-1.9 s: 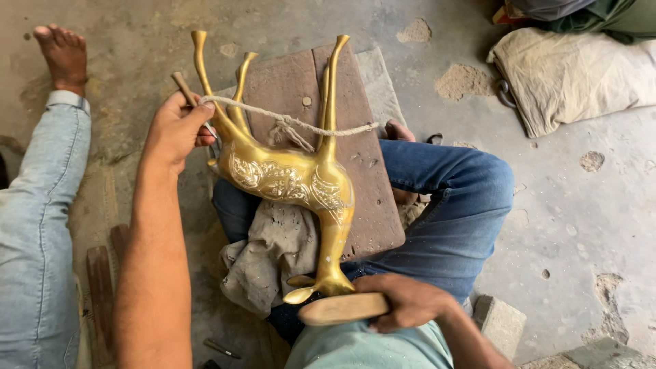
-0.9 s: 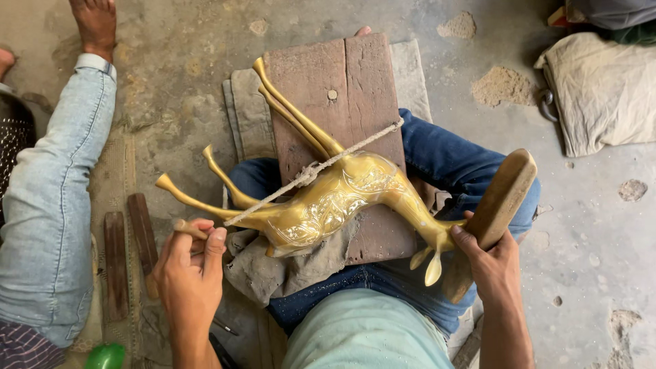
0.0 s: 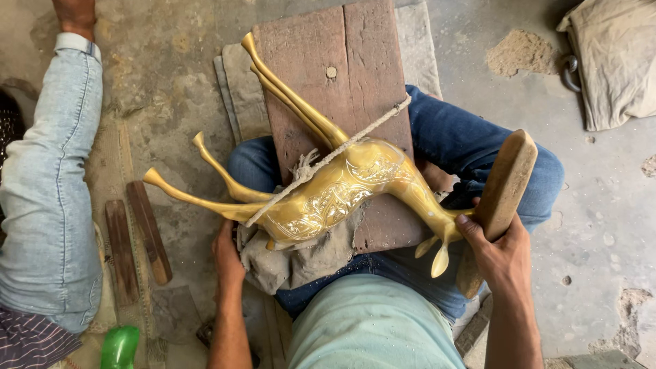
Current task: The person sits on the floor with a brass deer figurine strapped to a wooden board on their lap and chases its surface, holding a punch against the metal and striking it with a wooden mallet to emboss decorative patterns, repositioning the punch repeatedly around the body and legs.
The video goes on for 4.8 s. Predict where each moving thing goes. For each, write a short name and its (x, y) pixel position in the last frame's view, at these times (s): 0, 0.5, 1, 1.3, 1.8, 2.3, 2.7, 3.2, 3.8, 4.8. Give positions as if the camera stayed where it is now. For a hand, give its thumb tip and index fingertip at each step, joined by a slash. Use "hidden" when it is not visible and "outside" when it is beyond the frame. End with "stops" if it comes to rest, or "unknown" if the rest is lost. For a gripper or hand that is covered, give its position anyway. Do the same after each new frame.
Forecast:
wooden mallet stick: (498, 208) (497, 208) (521, 226) (538, 212) (506, 211) (477, 218) (519, 214) (553, 207) (480, 209) (507, 197)
metal chasing punch: (205, 210) (172, 221) (326, 144) (401, 153) (419, 169) (419, 175) (419, 171) (418, 169) (418, 171) (418, 163)
left hand: (238, 207)/(239, 195) (193, 215)/(179, 206) (340, 156)/(333, 132) (398, 172)/(410, 138) (408, 181)/(412, 164) (402, 185)/(414, 170) (404, 183)/(411, 164) (401, 183)/(417, 163) (400, 184)/(420, 163) (401, 177)/(416, 154)
right hand: (461, 217)/(478, 203) (467, 225)/(489, 215) (489, 243)/(512, 228) (501, 245)/(526, 228) (497, 251)/(530, 217) (495, 263)/(509, 221) (499, 246)/(533, 216) (502, 238)/(538, 212) (507, 245)/(521, 205) (508, 229)/(530, 194)

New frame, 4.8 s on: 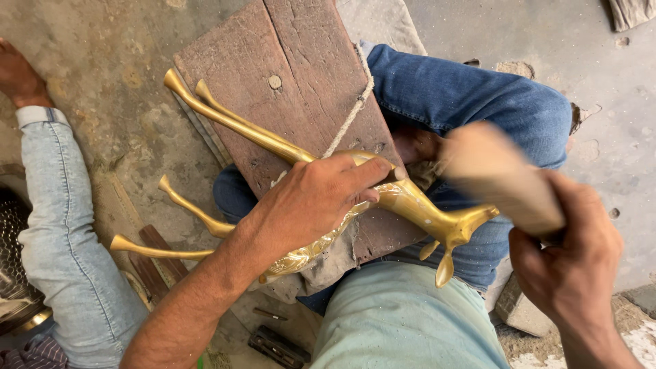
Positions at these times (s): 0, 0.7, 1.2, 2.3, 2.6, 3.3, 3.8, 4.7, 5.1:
wooden mallet stick: (509, 182) (484, 181) (498, 172) (466, 175) (579, 140) (473, 178) (530, 157) (498, 141) (593, 84)
metal chasing punch: (390, 177) (385, 176) (380, 175) (374, 178) (373, 180) (370, 178) (382, 154) (391, 156) (389, 157)
left hand: (375, 198)/(385, 169) (372, 200)/(380, 170) (372, 198)/(376, 168) (366, 201)/(367, 170) (365, 200)/(371, 167) (365, 200)/(369, 165) (389, 181)/(385, 139) (390, 180)/(387, 150) (388, 182)/(383, 152)
right hand: (518, 219)/(538, 176) (525, 210)/(550, 165) (545, 203)/(544, 155) (516, 185)/(525, 159) (524, 183)/(539, 155) (525, 191)/(525, 156) (528, 202)/(549, 160) (551, 163)/(547, 121) (531, 157)/(557, 113)

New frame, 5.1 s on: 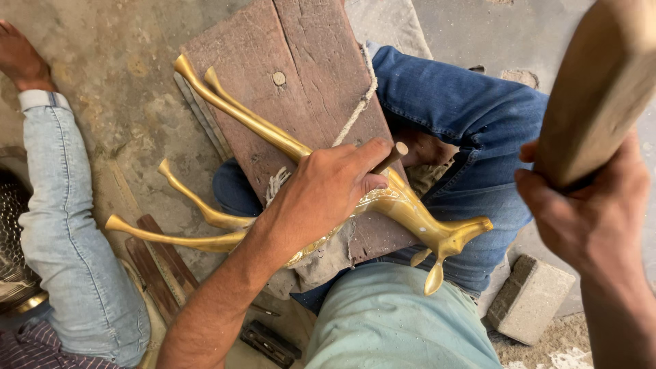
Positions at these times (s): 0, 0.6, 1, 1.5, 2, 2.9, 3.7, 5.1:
wooden mallet stick: (592, 97) (601, 88) (554, 87) (598, 88) (530, 94) (584, 114) (588, 86) (487, 127)
metal chasing punch: (388, 159) (384, 157) (382, 154) (379, 153) (375, 152) (371, 152) (369, 153) (366, 160)
left hand: (386, 184)/(383, 154) (384, 180)/(373, 155) (384, 179)/(376, 149) (383, 176)/(373, 149) (380, 175)/(368, 151) (379, 174)/(367, 145) (376, 176)/(363, 149) (373, 180)/(364, 149)
right hand: (528, 167)/(556, 125) (526, 157)/(558, 115) (523, 152)/(555, 111) (529, 149)/(566, 100) (544, 125)/(557, 82) (523, 140)/(563, 86) (526, 134)/(558, 87) (536, 128)/(539, 96)

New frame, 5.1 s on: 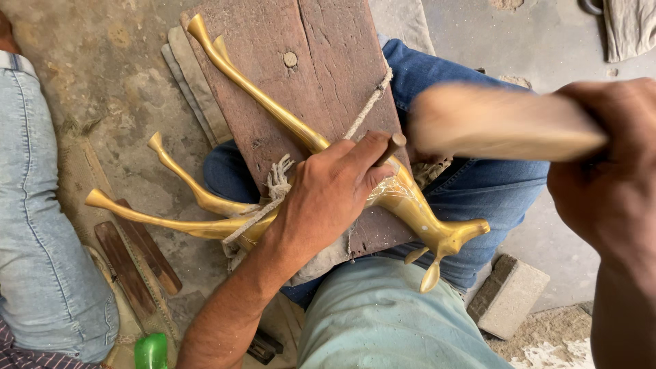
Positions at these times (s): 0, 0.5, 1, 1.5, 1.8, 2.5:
wooden mallet stick: (510, 125) (592, 82) (548, 184) (568, 220) (507, 224) (494, 185)
metal chasing punch: (387, 151) (384, 151) (335, 125) (470, 157) (454, 174) (454, 175)
left hand: (392, 172)/(388, 139) (391, 172)/(381, 142) (361, 139)/(342, 132) (456, 181)/(467, 152) (434, 191)/(439, 167) (435, 185)/(437, 169)
right hand: (558, 129)/(571, 96) (549, 145)/(577, 93) (556, 208)/(597, 183) (517, 257)/(521, 239) (486, 255)/(487, 233) (471, 256)/(487, 222)

